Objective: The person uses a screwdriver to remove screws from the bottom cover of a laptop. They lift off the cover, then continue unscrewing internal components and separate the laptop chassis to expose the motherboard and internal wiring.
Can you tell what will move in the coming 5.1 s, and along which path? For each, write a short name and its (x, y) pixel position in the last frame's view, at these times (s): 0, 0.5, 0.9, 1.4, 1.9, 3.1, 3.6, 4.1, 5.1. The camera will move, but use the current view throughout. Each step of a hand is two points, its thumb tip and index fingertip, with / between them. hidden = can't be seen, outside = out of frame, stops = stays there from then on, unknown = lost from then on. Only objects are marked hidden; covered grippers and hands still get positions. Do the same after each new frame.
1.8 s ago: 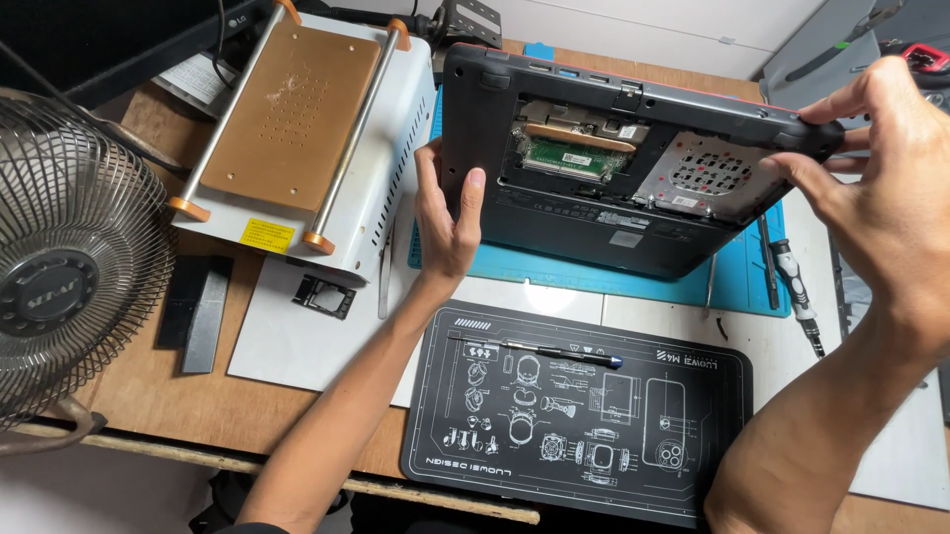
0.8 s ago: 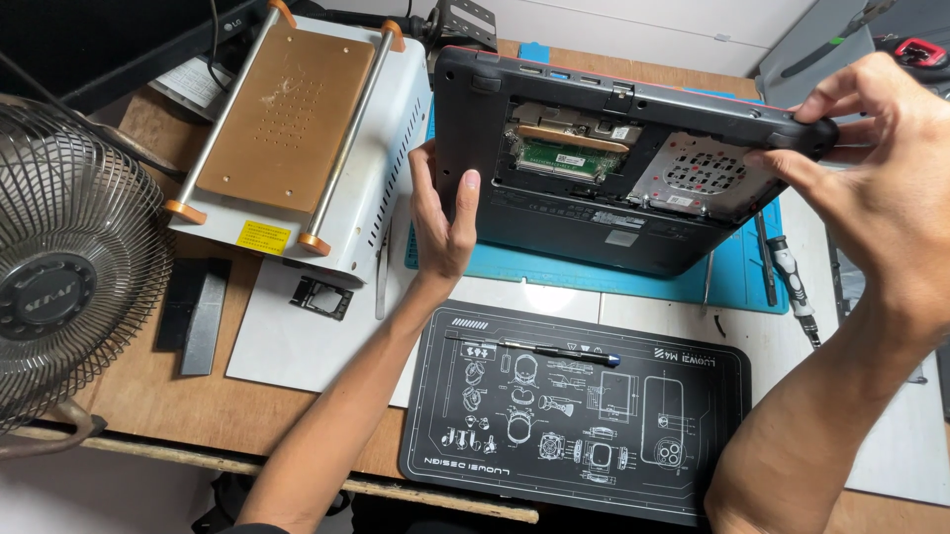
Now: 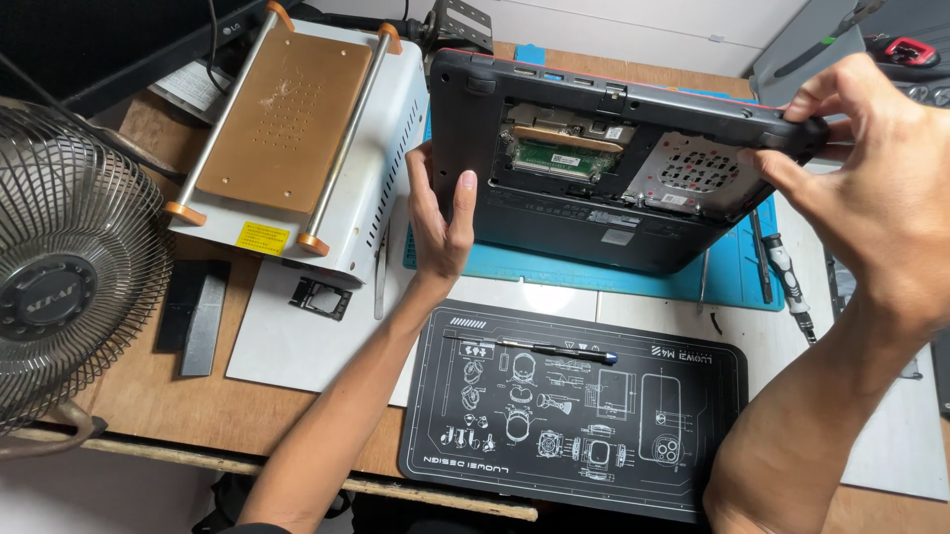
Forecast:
left hand: (468, 176)/(451, 155) (467, 181)/(450, 154) (467, 180)/(450, 155) (467, 179)/(450, 156) (467, 181)/(450, 157) (469, 179)/(451, 156) (465, 156)/(417, 103) (477, 83)/(481, 65) (466, 78)/(476, 70)
right hand: (759, 151)/(799, 115) (737, 161)/(796, 113) (731, 167)/(800, 111) (726, 170)/(801, 114) (727, 168)/(802, 116) (731, 166)/(801, 115) (747, 167)/(799, 123) (754, 160)/(803, 116) (752, 155)/(810, 111)

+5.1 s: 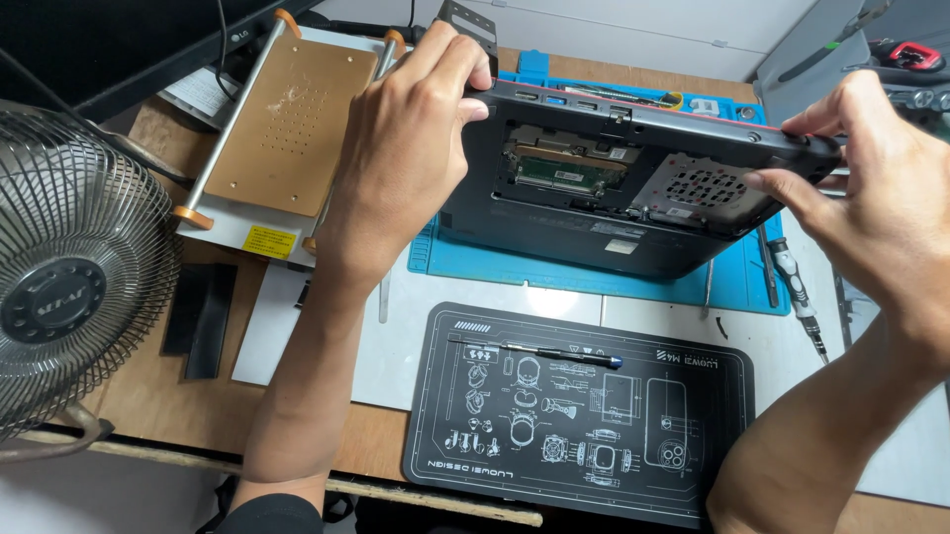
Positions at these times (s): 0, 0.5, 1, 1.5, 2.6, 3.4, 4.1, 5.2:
left hand: (463, 98)/(473, 92) (471, 104)/(481, 87) (501, 111)/(490, 84) (507, 117)/(492, 77) (505, 112)/(495, 66) (490, 109)/(492, 72) (482, 109)/(492, 80) (469, 112)/(491, 92)
right hand: (749, 173)/(807, 130) (747, 171)/(804, 130) (761, 168)/(795, 121) (766, 158)/(808, 133) (771, 162)/(802, 135) (771, 165)/(805, 131) (769, 169)/(804, 139) (776, 186)/(812, 152)

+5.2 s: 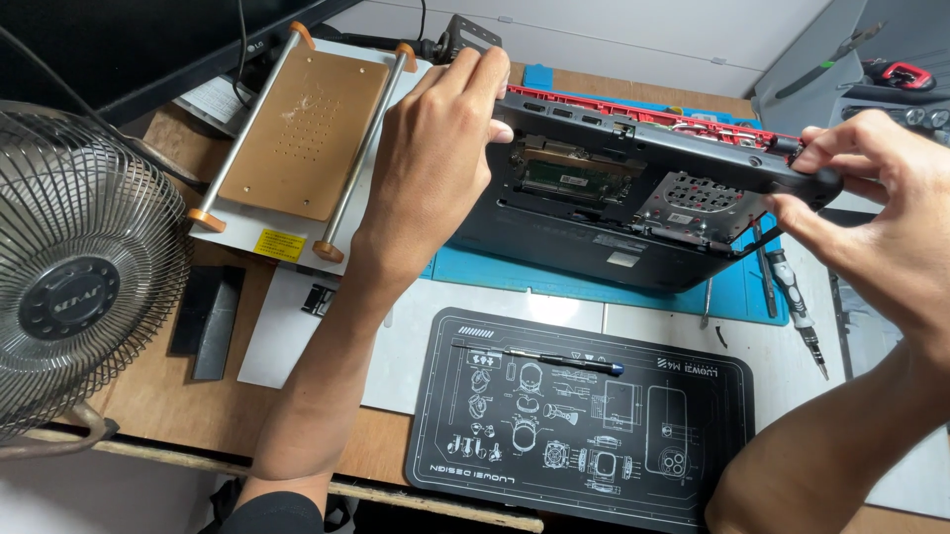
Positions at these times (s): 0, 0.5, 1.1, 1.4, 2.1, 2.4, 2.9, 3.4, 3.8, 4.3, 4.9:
black laptop bottom cover: (615, 209) (613, 213) (613, 217) (610, 221) (609, 216) (608, 216) (608, 212) (615, 209) (615, 203) (609, 195) (584, 189)
red laptop body with motherboard: (613, 178) (613, 179) (613, 180) (611, 180) (610, 181) (609, 181) (609, 178) (616, 177) (616, 171) (613, 163) (581, 162)
left hand: (476, 120)/(498, 102) (481, 121)/(499, 99) (473, 118)/(497, 100) (479, 120)/(481, 105) (501, 137)/(485, 108) (506, 140)/(490, 101) (521, 126)/(496, 101) (530, 128)/(498, 97) (539, 128)/(507, 48) (505, 190)/(475, 137) (492, 197)/(470, 169)
right hand: (771, 194)/(804, 162) (774, 208)/(813, 179) (774, 214)/(816, 190) (758, 221)/(801, 199) (748, 209)/(786, 171) (748, 209)/(786, 171) (748, 202)/(786, 168) (740, 196)/(831, 193) (744, 220)/(761, 217) (738, 213)/(753, 192) (677, 203)/(671, 193)

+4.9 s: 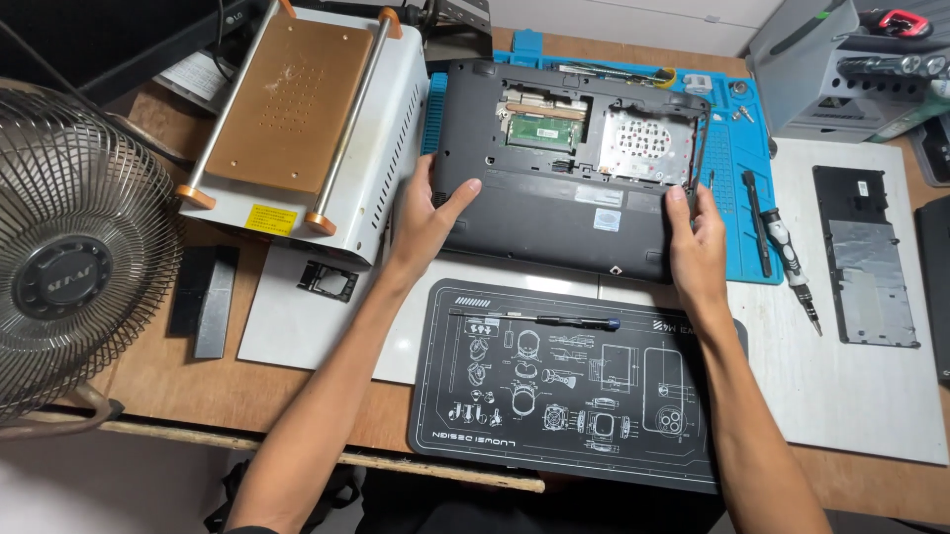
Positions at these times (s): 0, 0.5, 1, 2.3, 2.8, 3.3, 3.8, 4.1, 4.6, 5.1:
black laptop bottom cover: (570, 174) (566, 184) (566, 188) (563, 191) (562, 189) (564, 186) (567, 193) (577, 197) (575, 192) (551, 170)
left hand: (473, 186)/(451, 157) (470, 188)/(448, 177) (468, 189)/(450, 176) (465, 192)/(443, 172) (463, 193)/(439, 161) (462, 190)/(442, 166) (450, 184)/(444, 170) (456, 185)/(452, 179) (460, 181)/(449, 151) (434, 168)/(424, 150)
right hand: (667, 185)/(661, 175) (671, 194)/(674, 193) (672, 194)/(676, 195) (666, 193)/(684, 188) (665, 191)/(684, 181) (676, 189)/(693, 177) (690, 183)/(700, 175) (708, 185)/(708, 177) (709, 182)/(709, 169) (608, 230)/(631, 194)

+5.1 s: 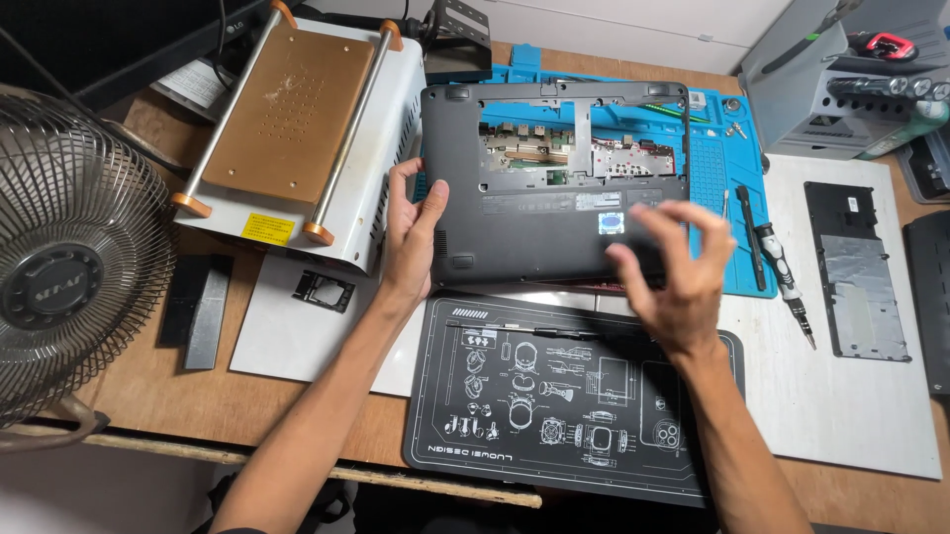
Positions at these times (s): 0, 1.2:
right hand: (612, 245)/(636, 211) (528, 339)/(512, 327)

